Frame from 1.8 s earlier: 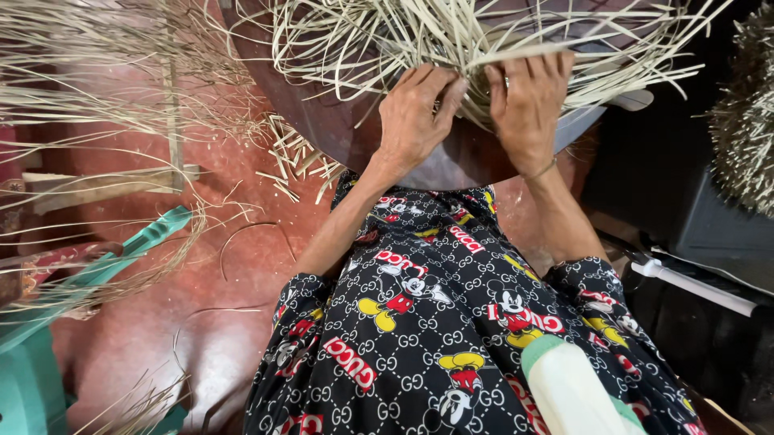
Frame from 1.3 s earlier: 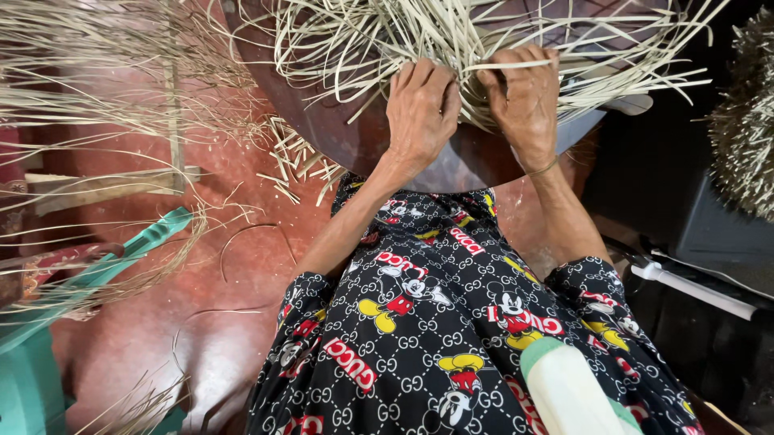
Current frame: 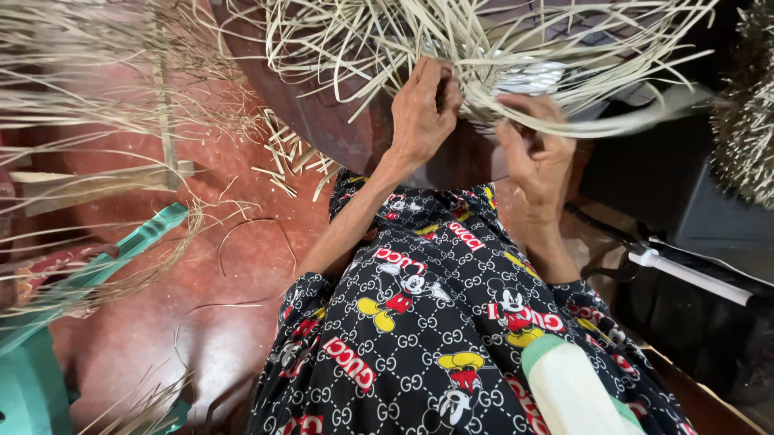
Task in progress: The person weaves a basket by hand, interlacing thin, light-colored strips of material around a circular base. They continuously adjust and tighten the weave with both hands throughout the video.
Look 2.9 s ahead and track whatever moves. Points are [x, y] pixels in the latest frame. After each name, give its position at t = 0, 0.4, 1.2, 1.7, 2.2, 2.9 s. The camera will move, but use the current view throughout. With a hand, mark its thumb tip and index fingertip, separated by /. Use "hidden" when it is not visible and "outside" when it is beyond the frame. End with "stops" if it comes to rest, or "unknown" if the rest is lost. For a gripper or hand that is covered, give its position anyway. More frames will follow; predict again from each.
partly woven basket of pale strips: [476, 75] [455, 50] [450, 61] [464, 56] [473, 65] [468, 70]
left hand: [444, 90]/[448, 79] [453, 60]/[447, 67] [436, 74]/[439, 76] [457, 74]/[453, 70] [454, 74]/[454, 74] [449, 79]/[462, 81]
right hand: [498, 123]/[498, 102] [456, 60]/[459, 54] [460, 81]/[455, 74] [461, 56]/[470, 34] [483, 123]/[473, 74] [467, 76]/[470, 74]

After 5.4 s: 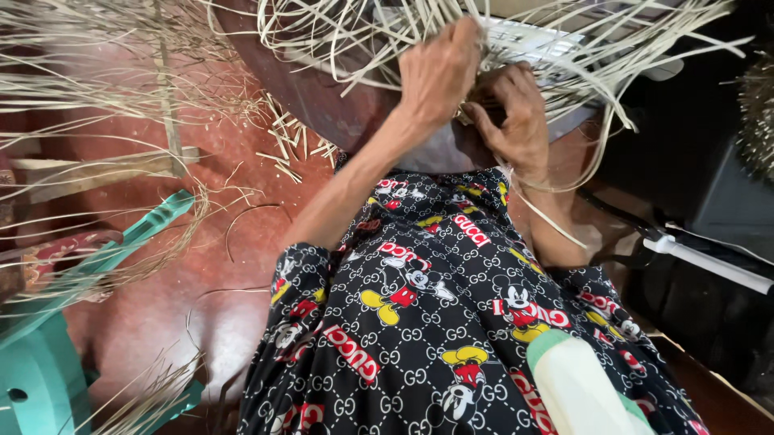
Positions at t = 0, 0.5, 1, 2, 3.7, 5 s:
partly woven basket of pale strips: [484, 65] [474, 69] [473, 72] [473, 64] [456, 54] [473, 76]
right hand: [468, 104]/[480, 99] [467, 104]/[476, 96] [483, 132]/[484, 94] [730, 131]/[719, 142] [444, 89]/[448, 80] [473, 129]/[457, 124]

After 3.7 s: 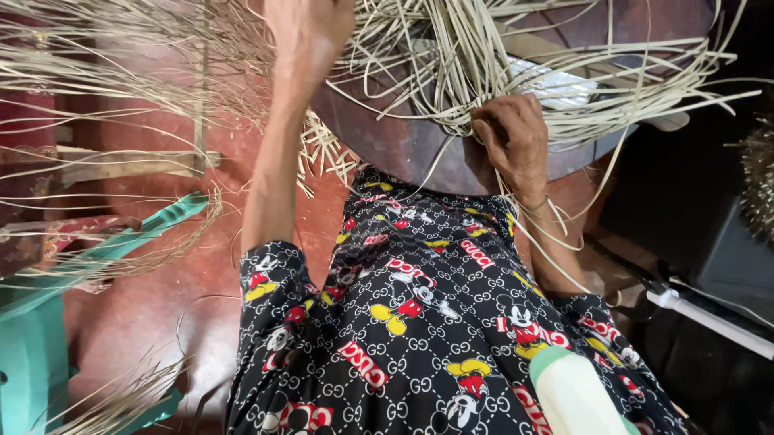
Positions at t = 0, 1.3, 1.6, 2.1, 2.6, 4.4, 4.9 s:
partly woven basket of pale strips: [486, 89] [506, 108] [508, 104] [495, 114] [503, 103] [510, 109] [510, 105]
left hand: outside/[330, 8] [483, 164]/[482, 161] [488, 136]/[492, 122] [476, 108]/[475, 110] [495, 96]/[485, 96] stops
right hand: [473, 119]/[477, 111] [506, 153]/[488, 148] [485, 124]/[495, 105] [696, 117]/[676, 106] [506, 92]/[520, 96] [569, 97]/[570, 110] [518, 110]/[533, 105]

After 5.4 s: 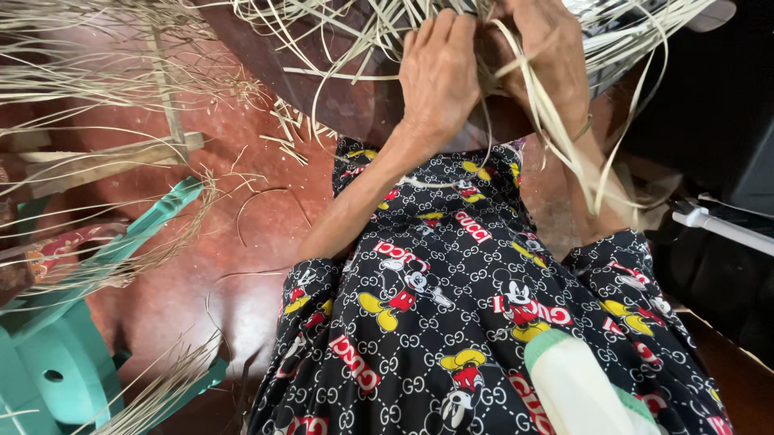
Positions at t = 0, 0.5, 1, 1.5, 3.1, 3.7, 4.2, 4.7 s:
left hand: [457, 43]/[468, 39] [466, 43]/[470, 46] [471, 51]/[473, 42] [475, 43]/[476, 43] [491, 37]/[478, 40] outside outside outside
right hand: [481, 19]/[487, 21] [487, 46]/[489, 40] [495, 20]/[501, 27] [522, 57]/[506, 43] outside [471, 91]/[493, 87] [473, 92]/[496, 89] [477, 87]/[500, 87]

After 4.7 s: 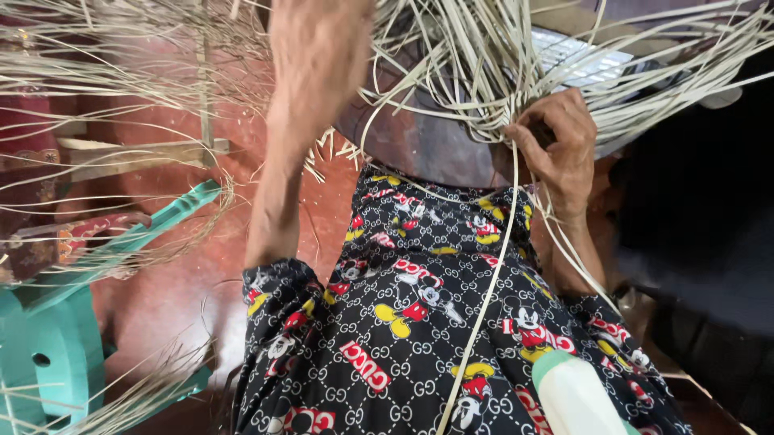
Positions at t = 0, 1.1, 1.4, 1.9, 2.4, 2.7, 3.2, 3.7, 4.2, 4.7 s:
partly woven basket of pale strips: [515, 89] [533, 94] [533, 99] [531, 93] [524, 92] [526, 92] [532, 91] [541, 107] [536, 94] [535, 87]
left hand: [368, 20]/outside [509, 83]/[510, 86] [517, 90]/[509, 95] [508, 94]/[503, 107] [498, 99]/[507, 104] [501, 103]/[511, 106] [503, 107]/[512, 107] [521, 101]/[511, 112] [516, 75]/[505, 89] [522, 84]/[488, 108]
right hand: [503, 125]/[522, 127] [704, 179]/[655, 155] [764, 109]/[719, 85] [521, 109]/[556, 93] [526, 93]/[532, 92] [523, 106]/[527, 106] [532, 97]/[541, 100] [485, 183]/[512, 182] [591, 193]/[607, 201] [554, 136]/[603, 86]

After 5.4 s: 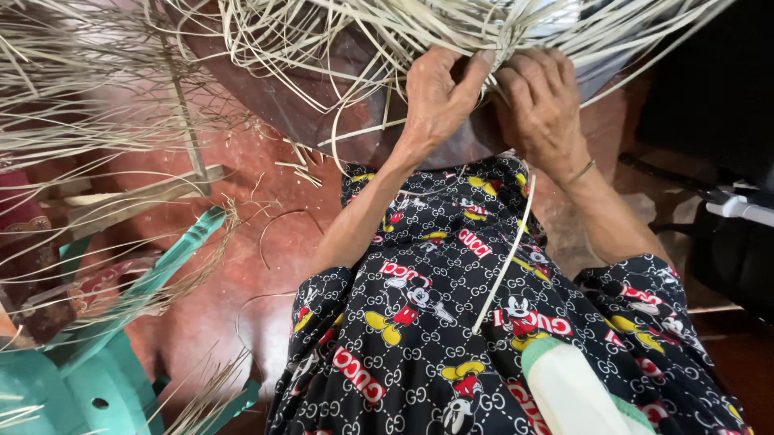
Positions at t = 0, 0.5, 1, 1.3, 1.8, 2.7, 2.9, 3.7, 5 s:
partly woven basket of pale strips: [493, 54] [493, 59] [493, 62] [499, 64] [501, 68] [490, 67] [486, 71] [459, 81] [495, 113]
left hand: [486, 53]/[488, 42] [486, 36]/[477, 75] [416, 125]/[442, 86] [451, 101]/[428, 62] [472, 71]/[465, 78] [462, 83]/[461, 63] [472, 83]/[458, 74] [438, 104]/[442, 76] [467, 123]/[454, 131]
right hand: [491, 78]/[502, 73] [493, 88]/[503, 85] [491, 89]/[502, 89] [491, 92]/[504, 90] [499, 94]/[512, 92] [504, 87]/[499, 65] [497, 96]/[495, 76] [470, 111]/[467, 90] [496, 137]/[506, 133]

